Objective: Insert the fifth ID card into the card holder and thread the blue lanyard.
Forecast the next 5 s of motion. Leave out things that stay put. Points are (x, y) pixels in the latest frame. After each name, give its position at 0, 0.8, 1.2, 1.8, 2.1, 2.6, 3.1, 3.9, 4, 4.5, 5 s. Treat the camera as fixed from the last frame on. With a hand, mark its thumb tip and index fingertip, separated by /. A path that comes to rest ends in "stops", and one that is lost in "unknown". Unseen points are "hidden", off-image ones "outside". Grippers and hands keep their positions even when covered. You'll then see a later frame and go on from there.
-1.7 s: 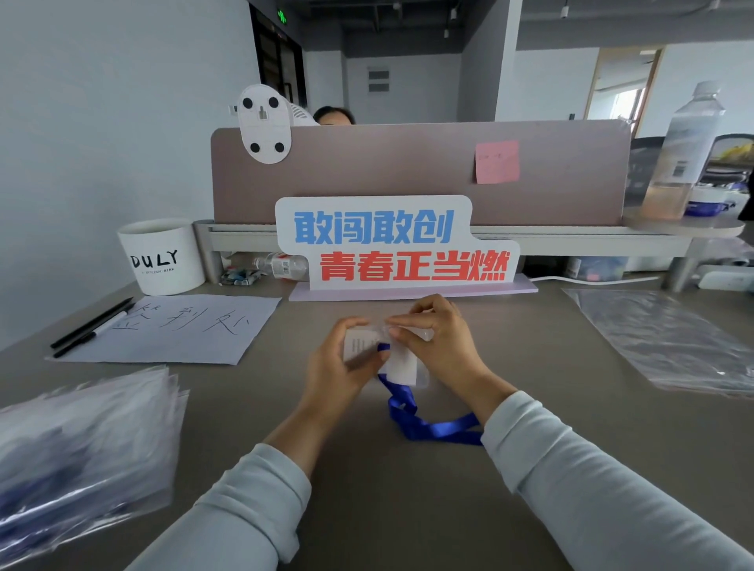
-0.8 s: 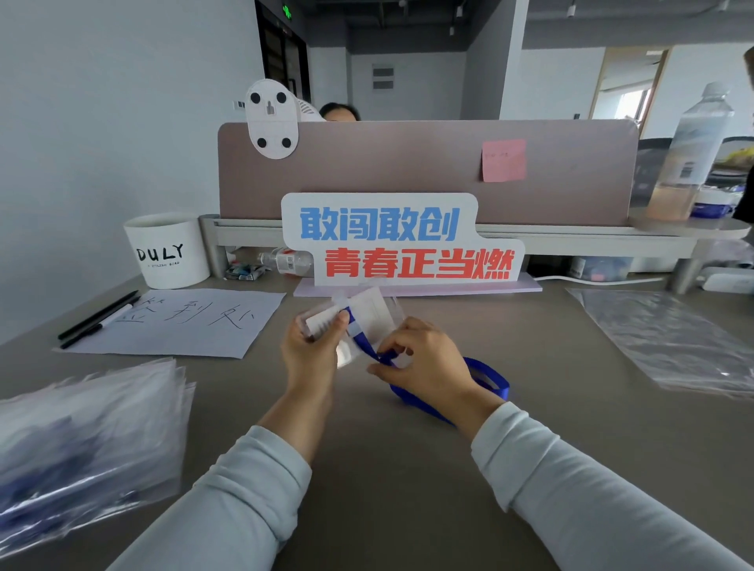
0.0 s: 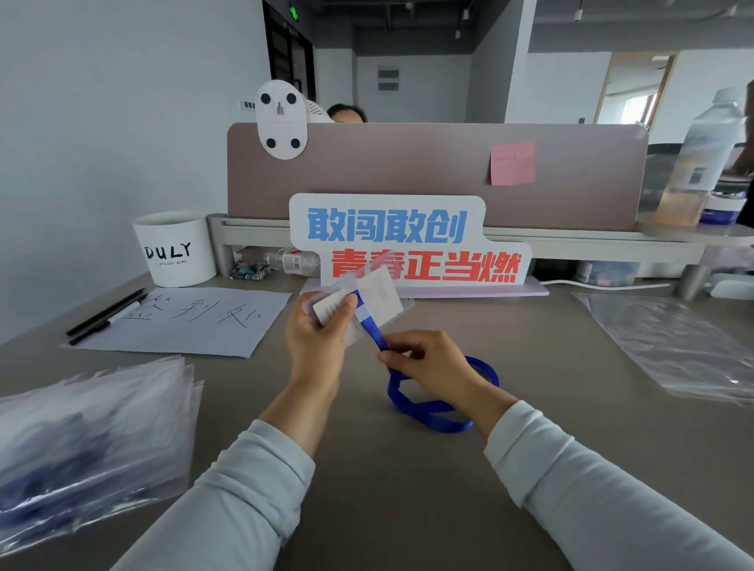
ID card holder with blue lanyard: (359, 306) (329, 307) (317, 313) (378, 307) (388, 297) (391, 336) (398, 386) (376, 335) (372, 331) (371, 322) (377, 324)
left hand: (351, 294)/(340, 292) (314, 292)/(305, 295) (307, 313)/(293, 316) (367, 294)/(361, 292) (377, 292)/(370, 286) (384, 314)/(379, 310) (402, 363)/(395, 347) (365, 322)/(360, 321) (364, 323)/(359, 319) (363, 316)/(362, 312) (369, 312)/(376, 307)
right hand: (380, 355)/(372, 345) (410, 353)/(401, 351) (424, 348)/(442, 330) (400, 354)/(405, 329) (392, 343)/(393, 337) (434, 339)/(415, 329) (445, 317)/(425, 314) (402, 346)/(394, 330) (399, 353)/(393, 337) (389, 352)/(388, 339) (396, 354)/(387, 351)

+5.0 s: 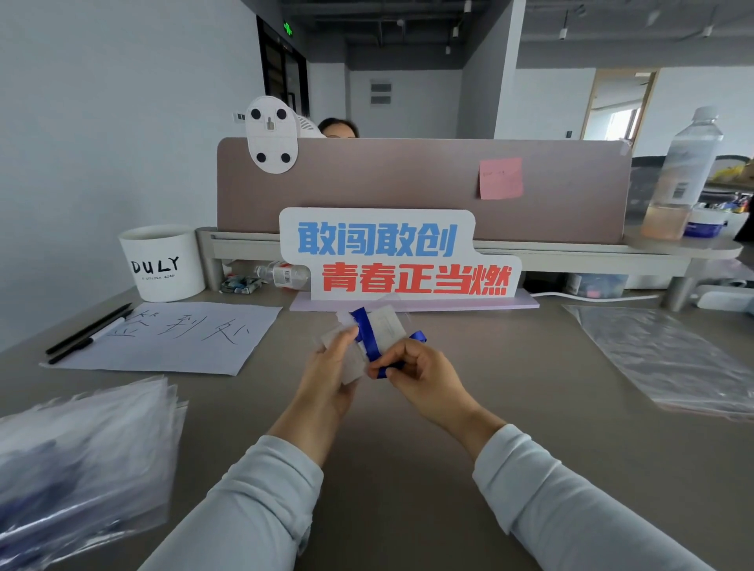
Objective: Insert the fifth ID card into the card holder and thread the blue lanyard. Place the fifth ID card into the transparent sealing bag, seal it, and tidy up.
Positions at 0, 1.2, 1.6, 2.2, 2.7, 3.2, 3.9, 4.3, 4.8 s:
ID card holder with blue lanyard: (366, 340) (372, 319) (370, 322) (375, 373) (377, 396) (397, 407) (385, 363) (381, 353) (456, 353)
left hand: (358, 329)/(366, 323) (370, 316)/(364, 300) (363, 314)/(359, 302) (373, 363)/(373, 352) (385, 382)/(370, 365) (403, 392)/(388, 375) (386, 354)/(386, 359) (377, 344)/(382, 348) (431, 325)/(436, 333)
right hand: (385, 371)/(376, 368) (381, 366)/(372, 364) (381, 369)/(383, 382) (418, 344)/(398, 352) (406, 355)/(387, 352) (409, 347)/(398, 335) (392, 370)/(381, 353) (389, 400)/(383, 376) (489, 346)/(485, 328)

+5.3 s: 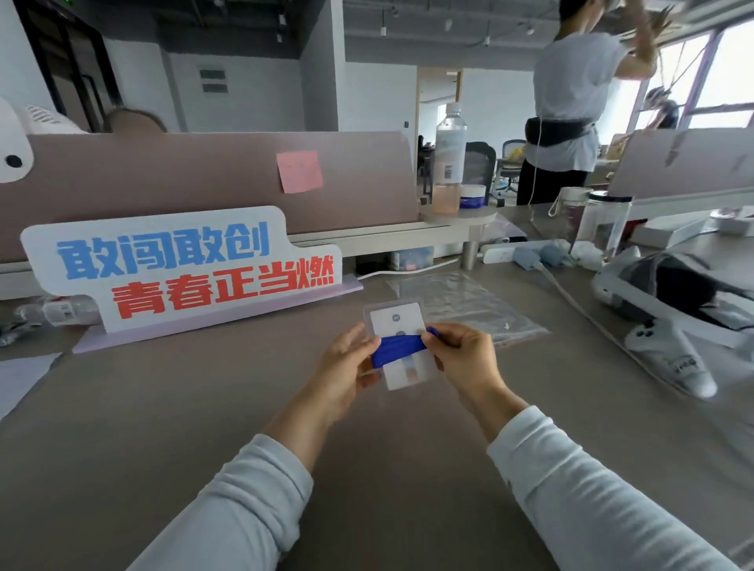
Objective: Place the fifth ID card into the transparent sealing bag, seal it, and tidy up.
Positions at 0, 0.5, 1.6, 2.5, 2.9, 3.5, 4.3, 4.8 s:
ID card holder with blue lanyard: (399, 346) (504, 342) (512, 360) (491, 346) (451, 330) stops
transparent zip bag: (465, 305) (465, 305) (465, 308) (459, 320) (448, 321) stops
left hand: (380, 340)/(375, 327) (440, 333)/(447, 329) (455, 341)/(467, 318) (485, 376)/(501, 344) (443, 377)/(452, 340) (414, 365)/(416, 363) (424, 364)/(419, 359) (429, 358)/(423, 365)
right hand: (424, 333)/(418, 331) (525, 336)/(522, 335) (528, 346)/(530, 343) (506, 358)/(490, 345) (474, 353)/(465, 333) (440, 394)/(436, 360) (436, 350)/(439, 361) (434, 352)/(436, 359)

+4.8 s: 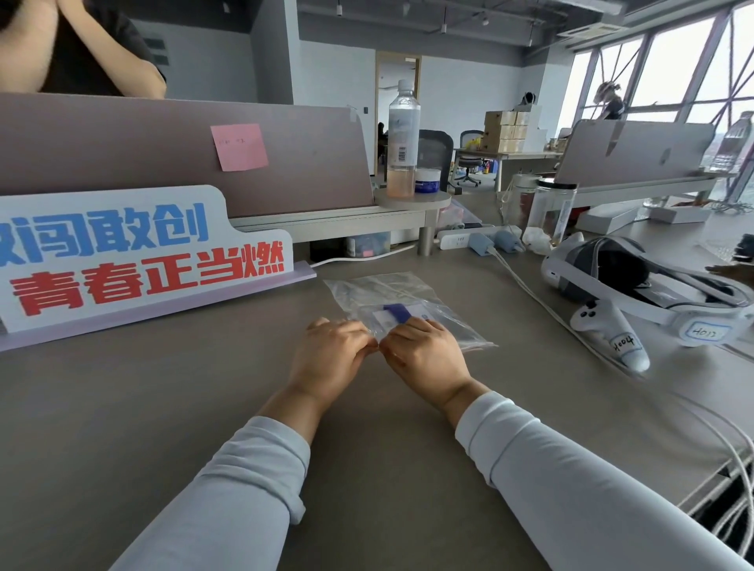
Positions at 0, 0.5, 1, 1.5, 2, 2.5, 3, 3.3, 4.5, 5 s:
ID card holder with blue lanyard: (396, 314) (393, 318) (393, 317) (390, 319) (390, 321) (389, 323) (387, 328) (386, 328) (373, 333) (371, 334)
transparent zip bag: (398, 308) (396, 310) (397, 311) (392, 311) (391, 313) (390, 314) (387, 315) (386, 315) (380, 322) (380, 325)
left hand: (378, 346)/(373, 354) (372, 352)/(374, 335) (374, 343)/(376, 347) (361, 338)/(363, 341) (377, 346)/(374, 334) (366, 337)/(365, 346) (362, 336)/(356, 336) (377, 342)/(373, 346) (362, 351)/(364, 349) (350, 355)/(336, 353)
right hand: (384, 340)/(387, 347) (394, 334)/(397, 342) (388, 341)/(392, 349) (399, 332)/(402, 340) (397, 336)/(398, 342) (398, 334)/(401, 341) (410, 332)/(409, 339) (399, 339)/(401, 342) (411, 337)/(408, 346) (435, 345)/(434, 342)

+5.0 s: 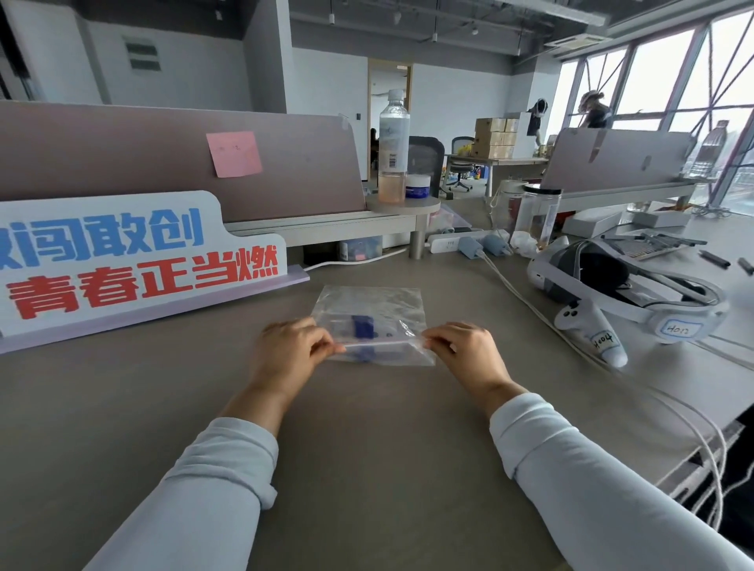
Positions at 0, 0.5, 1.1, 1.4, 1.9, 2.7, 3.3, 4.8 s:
ID card holder with blue lanyard: (363, 334) (361, 348) (362, 355) (358, 364) (362, 354) (353, 360) (346, 373) outside
transparent zip bag: (371, 325) (365, 332) (370, 335) (364, 341) (366, 326) (355, 352) (343, 364) outside
left hand: (343, 355)/(329, 352) (320, 344)/(321, 347) (311, 347)/(318, 351) (305, 325)/(309, 336) (311, 333)/(305, 316) (305, 334)/(285, 333) (297, 357)/(299, 343) unknown
right hand: (425, 344)/(423, 341) (424, 337)/(434, 322) (433, 346)/(427, 348) (431, 339)/(420, 330) (424, 318)/(414, 329) (396, 336)/(415, 327) (382, 358)/(388, 338) outside

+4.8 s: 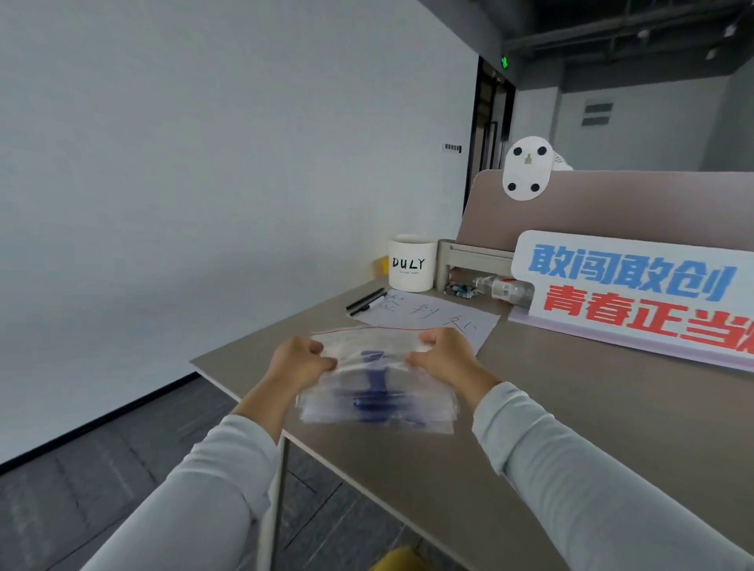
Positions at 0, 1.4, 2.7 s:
ID card holder with blue lanyard: (375, 367) (386, 365) (438, 301)
transparent zip bag: (372, 359) (386, 359) (437, 296)
stack of bagged ID cards: (377, 404) (386, 390) (432, 313)
left hand: (334, 361)/(330, 358) (335, 356)/(311, 342) (418, 282)/(413, 270)
right hand: (406, 358)/(423, 334) (436, 352)/(454, 316) (458, 299)/(472, 296)

